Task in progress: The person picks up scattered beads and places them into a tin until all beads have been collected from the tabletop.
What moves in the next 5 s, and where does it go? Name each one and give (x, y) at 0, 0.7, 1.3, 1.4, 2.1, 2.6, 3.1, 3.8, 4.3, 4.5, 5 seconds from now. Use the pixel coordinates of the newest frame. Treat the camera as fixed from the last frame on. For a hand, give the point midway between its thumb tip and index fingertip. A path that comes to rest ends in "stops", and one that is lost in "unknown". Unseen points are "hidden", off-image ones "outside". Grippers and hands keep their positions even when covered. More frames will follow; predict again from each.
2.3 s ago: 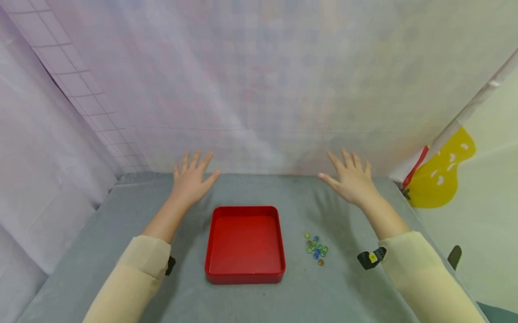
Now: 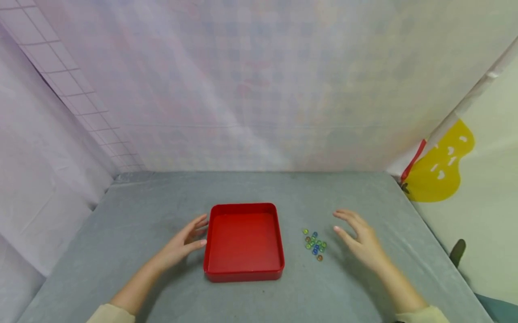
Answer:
left hand: (216, 226) (219, 235) stops
right hand: (339, 219) (334, 234) (332, 240) (332, 240) (330, 242) (330, 243) (331, 245) (332, 244) (329, 243) (328, 241) (323, 238)

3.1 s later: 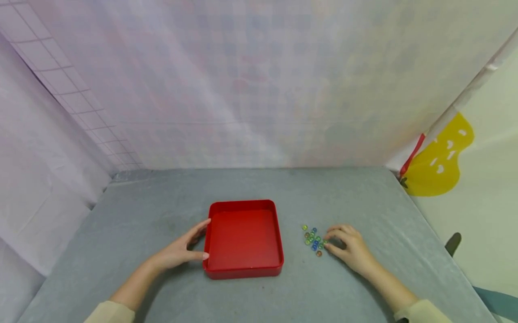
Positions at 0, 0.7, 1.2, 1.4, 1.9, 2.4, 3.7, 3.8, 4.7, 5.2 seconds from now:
green glass bead: (325, 241) (325, 240) (323, 239) (320, 237) (316, 234) (308, 231) (276, 228) (274, 228) (260, 231) (258, 232)
right hand: (330, 241) (331, 240) (328, 239) (327, 237) (322, 235) (314, 232) (283, 228) (281, 228) (267, 230) (264, 232)

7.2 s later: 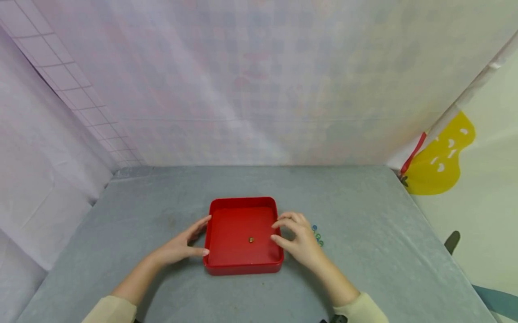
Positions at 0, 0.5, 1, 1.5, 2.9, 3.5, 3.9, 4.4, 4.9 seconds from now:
right hand: (279, 230) (289, 232) (302, 232) (312, 233) (328, 233) (327, 239) stops

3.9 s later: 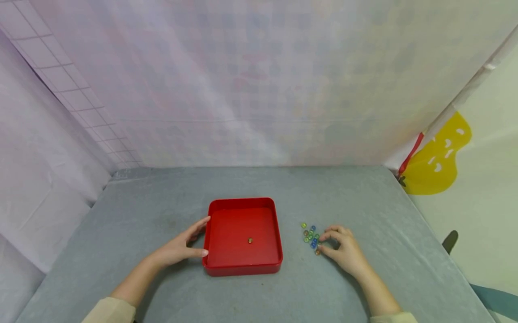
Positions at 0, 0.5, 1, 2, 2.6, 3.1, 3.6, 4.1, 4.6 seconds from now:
green glass bead: (320, 242) (319, 243) (319, 242) (317, 238) (312, 235) (307, 230) (301, 226) (295, 225) (286, 228)
right hand: (325, 242) (325, 242) (325, 242) (323, 238) (319, 235) (313, 231) (307, 226) (301, 225) (293, 227)

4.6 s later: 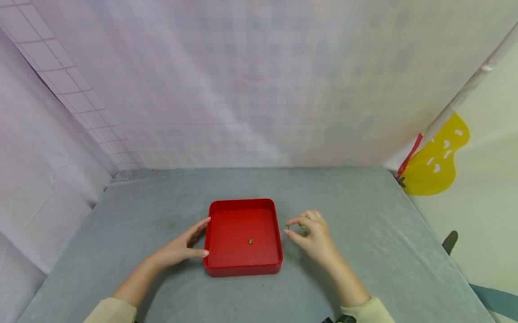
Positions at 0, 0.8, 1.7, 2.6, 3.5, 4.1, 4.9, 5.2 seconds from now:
green glass bead: (287, 228) (276, 235) (273, 240) (255, 245) stops
right hand: (293, 227) (282, 235) (278, 239) (279, 239) (287, 238) (297, 236) (316, 231) (321, 232)

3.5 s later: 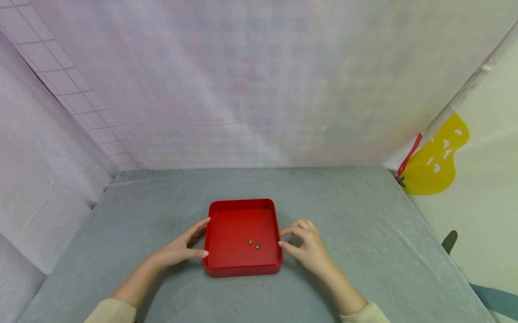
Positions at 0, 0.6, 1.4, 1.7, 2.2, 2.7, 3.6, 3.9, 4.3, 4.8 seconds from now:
right hand: (287, 238) (297, 236) (316, 232) (321, 232) (324, 232) (325, 232) (323, 235) stops

